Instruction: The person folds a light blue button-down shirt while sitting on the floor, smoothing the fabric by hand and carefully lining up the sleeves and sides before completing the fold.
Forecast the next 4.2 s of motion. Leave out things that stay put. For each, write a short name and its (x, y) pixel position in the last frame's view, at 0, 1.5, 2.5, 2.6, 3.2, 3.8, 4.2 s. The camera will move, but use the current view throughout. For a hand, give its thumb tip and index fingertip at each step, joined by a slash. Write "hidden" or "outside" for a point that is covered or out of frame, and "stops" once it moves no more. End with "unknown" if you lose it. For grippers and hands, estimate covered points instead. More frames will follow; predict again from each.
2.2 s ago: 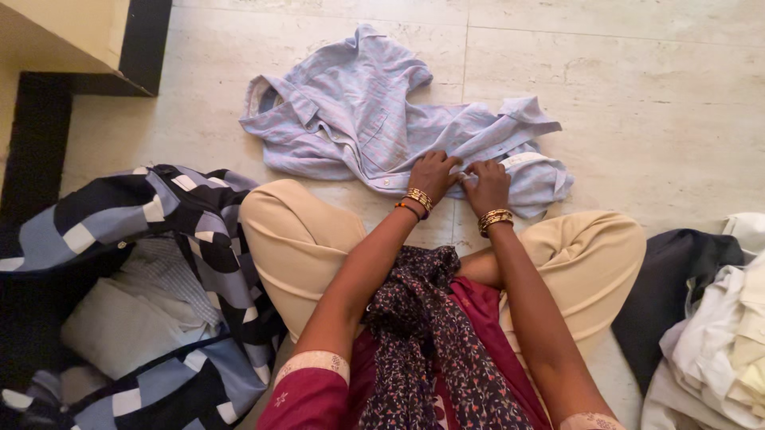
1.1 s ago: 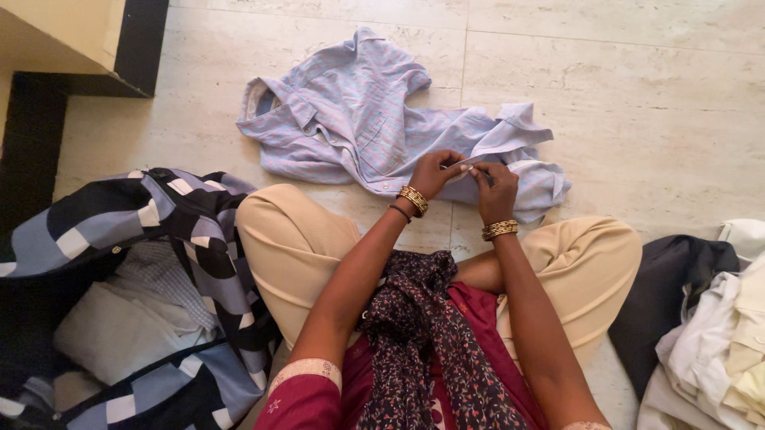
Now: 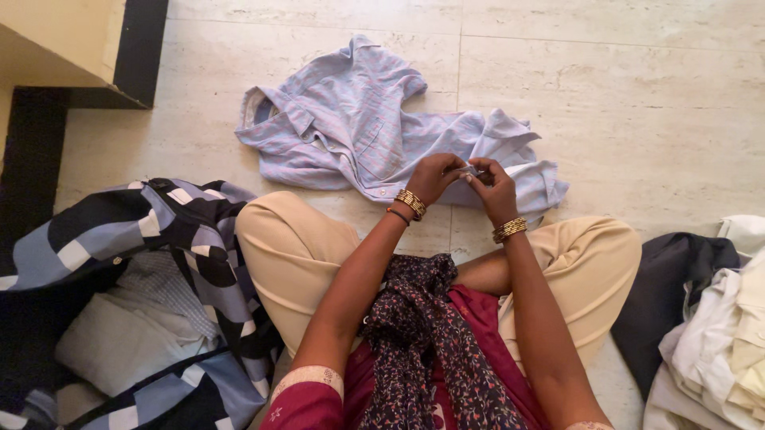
left hand: (463, 174)/(461, 166) (466, 176)/(459, 171) (469, 185)/(467, 177) (470, 191)/(460, 177) (464, 187)/(462, 178) (483, 172)/(479, 165) (478, 172)/(479, 165)
right hand: (468, 177)/(472, 163) (483, 177)/(478, 162) (477, 196)/(480, 186) (477, 192)/(483, 185) (479, 190)/(483, 185) (494, 175)/(496, 168) (492, 178)/(495, 171)

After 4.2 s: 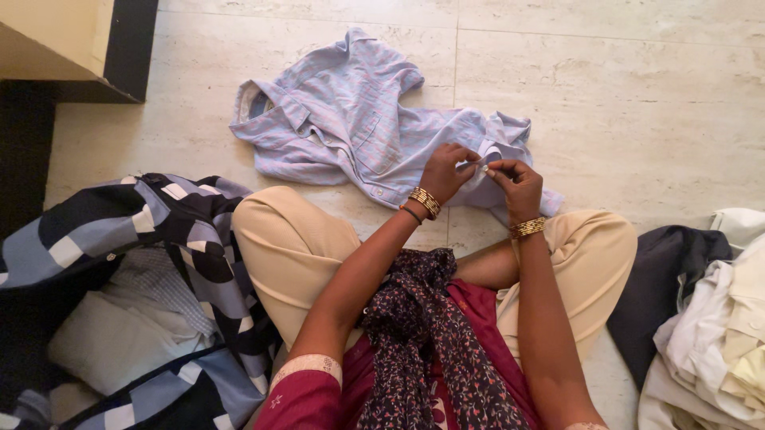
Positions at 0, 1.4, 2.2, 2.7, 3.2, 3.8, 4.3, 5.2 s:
light blue button-down shirt: (392, 133) (391, 132) (440, 129) (448, 113) (440, 96) (459, 170) (463, 163) (458, 115)
left hand: (476, 166)/(477, 159) (481, 170)/(481, 164) (413, 146)/(411, 137) (388, 174)/(384, 133) (327, 110)/(331, 100) (382, 109)/(372, 86) (386, 155)/(386, 153) (396, 26)/outside
right hand: (490, 172)/(493, 165) (485, 169)/(494, 168) (616, 144)/(633, 134) (496, 175)/(515, 147) (580, 132)/(576, 119) (555, 140)/(591, 110) (552, 129)/(567, 115) (579, 94)/(614, 54)

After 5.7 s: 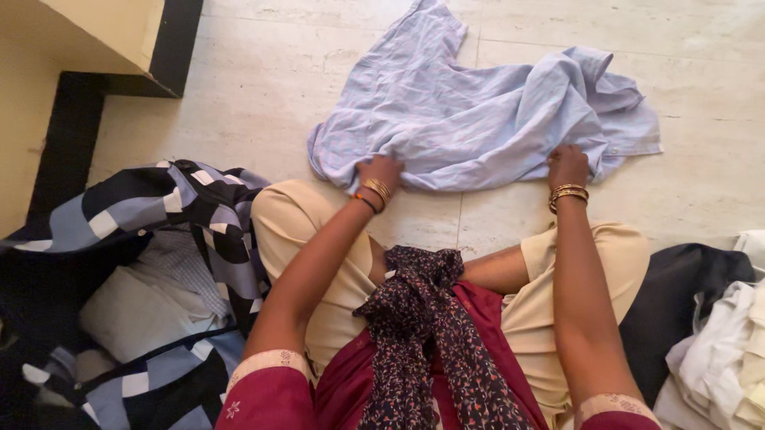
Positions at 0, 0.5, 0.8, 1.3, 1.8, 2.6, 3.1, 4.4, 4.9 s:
light blue button-down shirt: (478, 122) (480, 127) (484, 126) (489, 127) (483, 129) (476, 132) (481, 129) (478, 123) (500, 60)
left hand: (395, 172)/(398, 171) (377, 78)/(383, 58) (416, 197)/(412, 146) (389, 127)/(387, 117) (380, 185)/(374, 159) (354, 163)/(360, 153) (350, 139)/(336, 142) (250, 94)/(255, 65) outside
right hand: (544, 162)/(550, 151) (574, 188)/(579, 176) (580, 165)/(578, 162) (585, 172)/(581, 173) (575, 153)/(600, 147) (543, 202)/(563, 194) (603, 153)/(610, 153) (705, 134)/(710, 125) (685, 69)/(690, 57)

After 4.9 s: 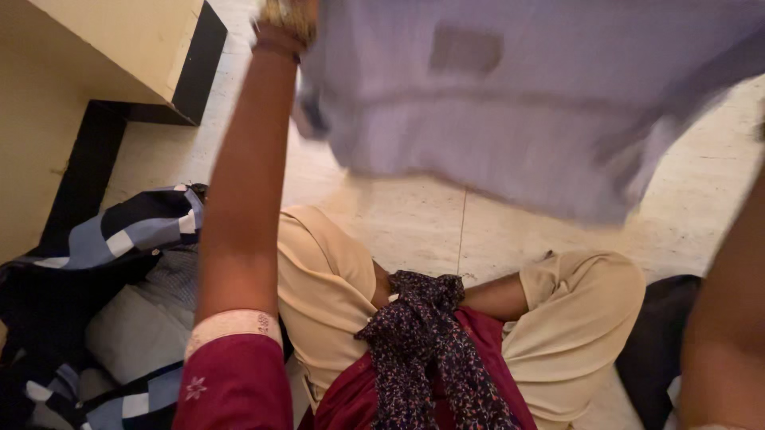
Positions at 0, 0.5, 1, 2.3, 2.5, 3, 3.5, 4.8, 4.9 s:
light blue button-down shirt: (502, 102) (517, 80) (492, 152) stops
left hand: outside (293, 138)/(299, 128) (373, 249)/(380, 246) (395, 157)/(383, 132) (439, 182)/(430, 148) (421, 151)/(411, 123) (415, 153)/(403, 119) stops
right hand: (681, 113)/(686, 102) (644, 210)/(639, 200) (621, 252)/(619, 245) (551, 161)/(577, 145) (441, 178)/(437, 155) (551, 146)/(579, 129) (463, 116)/(468, 93) (449, 164)/(458, 138) (438, 179)/(445, 150)

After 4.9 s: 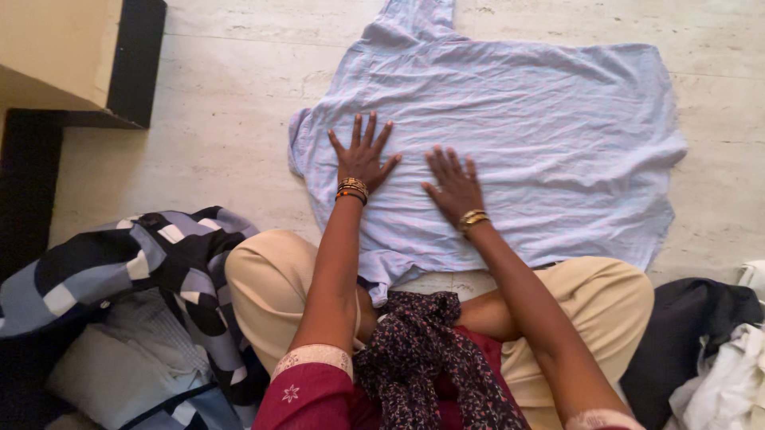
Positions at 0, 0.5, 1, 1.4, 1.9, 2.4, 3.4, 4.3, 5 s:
left hand: (400, 154)/(389, 119) (396, 148)/(386, 113) (449, 196)/(444, 160) (427, 213)/(410, 172) (442, 239)/(445, 196) (392, 317)/(386, 279) (340, 166)/(343, 173) (355, 165)/(342, 164) (359, 229)/(362, 220)
right hand: (429, 186)/(437, 152) (532, 167)/(561, 147) (468, 185)/(482, 158) (552, 192)/(591, 184) (530, 237)/(553, 195) (562, 275)/(583, 250) (593, 216)/(592, 206) (594, 218)/(620, 193) (629, 228)/(635, 218)

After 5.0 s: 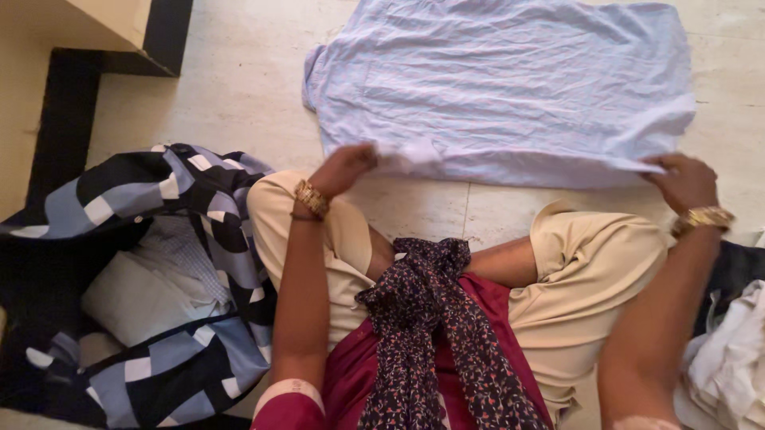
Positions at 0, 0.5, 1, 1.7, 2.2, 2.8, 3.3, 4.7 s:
light blue button-down shirt: (502, 93) (508, 104) (505, 88) (494, 79) (497, 81) (495, 84) stops
left hand: (374, 162)/(377, 155) (376, 207)/(380, 195) (375, 68)/(372, 66) (394, 53)/(392, 42) (366, 122)/(391, 138) (354, 111)/(385, 128) (353, 111)/(374, 125) (338, 116)/(330, 113)
right hand: (641, 174)/(648, 165) (661, 211)/(657, 204) (658, 145)/(672, 136) (468, 103)/(500, 55) (453, 75)/(431, 76) (440, 123)/(457, 124) (458, 140)/(474, 126) (416, 133)/(426, 99)

